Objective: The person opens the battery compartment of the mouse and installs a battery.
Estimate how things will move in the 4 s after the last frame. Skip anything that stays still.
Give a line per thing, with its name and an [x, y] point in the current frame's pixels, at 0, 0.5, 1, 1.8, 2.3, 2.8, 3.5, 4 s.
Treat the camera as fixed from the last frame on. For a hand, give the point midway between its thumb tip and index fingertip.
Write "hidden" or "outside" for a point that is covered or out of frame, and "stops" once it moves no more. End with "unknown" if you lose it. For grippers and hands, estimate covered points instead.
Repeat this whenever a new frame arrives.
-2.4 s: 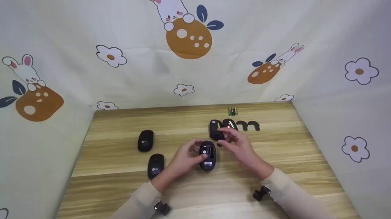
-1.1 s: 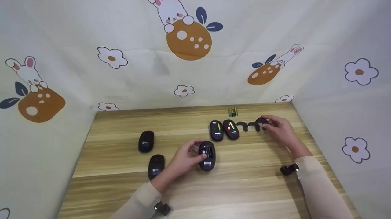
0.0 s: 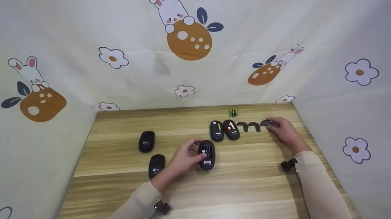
green and black battery: [237, 112] [237, 112] [237, 112] [237, 112] [237, 112] [242, 112] [232, 116] [223, 124]
right hand: [265, 124] [265, 125] [251, 115] [234, 111] [234, 113] [240, 110] [230, 114] [220, 123]

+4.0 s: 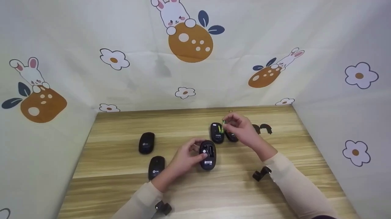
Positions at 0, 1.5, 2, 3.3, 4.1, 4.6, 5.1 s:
black wireless mouse: [208, 155] [208, 155] [208, 154] [207, 151] [204, 141] [203, 134] [203, 133]
green and black battery: [223, 126] [210, 149] [210, 150] [210, 146] [207, 137] [206, 130] [206, 128]
left hand: [204, 149] [204, 149] [204, 149] [203, 145] [199, 143] [199, 137] [199, 135]
right hand: [221, 125] [207, 148] [207, 145] [206, 152] [204, 142] [202, 137] [201, 135]

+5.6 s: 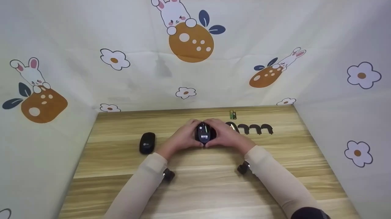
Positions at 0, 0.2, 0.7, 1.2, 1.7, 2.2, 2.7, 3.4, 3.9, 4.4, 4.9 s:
black wireless mouse: [158, 168] [158, 168] [158, 168] [158, 168] [158, 168] [158, 168] [158, 168] [158, 168] [159, 169] [160, 169] [170, 166]
left hand: [200, 135] [201, 136] [200, 136] [199, 134] [194, 135] [183, 142] [170, 152] [160, 164] [155, 171] [157, 171] [166, 169]
right hand: [201, 136] [201, 136] [201, 136] [201, 135] [201, 135] [196, 146] [186, 158] [173, 164] [162, 170] [157, 171] [166, 168]

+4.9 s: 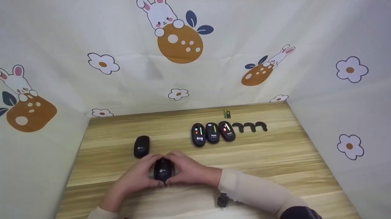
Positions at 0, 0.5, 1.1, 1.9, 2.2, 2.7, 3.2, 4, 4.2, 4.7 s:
black wireless mouse: [163, 170] [175, 163] [189, 158] [200, 154] [201, 152] [202, 149] [201, 149] [201, 152] stops
left hand: [162, 172] [172, 164] [186, 159] [197, 155] [199, 154] [198, 152] [198, 151] stops
right hand: [162, 171] [175, 164] [189, 159] [200, 156] [201, 155] [201, 151] [201, 152] [199, 148] stops

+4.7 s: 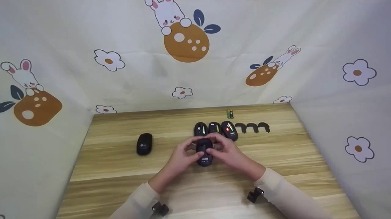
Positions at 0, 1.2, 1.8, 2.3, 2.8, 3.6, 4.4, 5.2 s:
black battery cover: [205, 144] [243, 123] [265, 120] [275, 121] [277, 122] [275, 124] hidden [275, 125]
right hand: [203, 146] [242, 125] [263, 122] [273, 122] [274, 123] [272, 126] [253, 116] [230, 114]

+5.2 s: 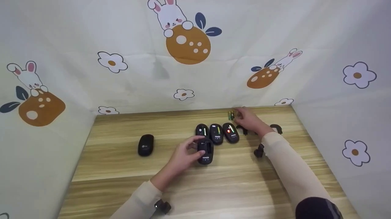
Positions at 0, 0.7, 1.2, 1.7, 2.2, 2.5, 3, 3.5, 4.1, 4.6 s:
green and black battery: [233, 115] [235, 114] [236, 114] [230, 120] [222, 129] [217, 134] [212, 145] stops
right hand: [232, 116] [232, 117] [235, 114] [229, 121] [220, 128] [215, 134] [208, 142] stops

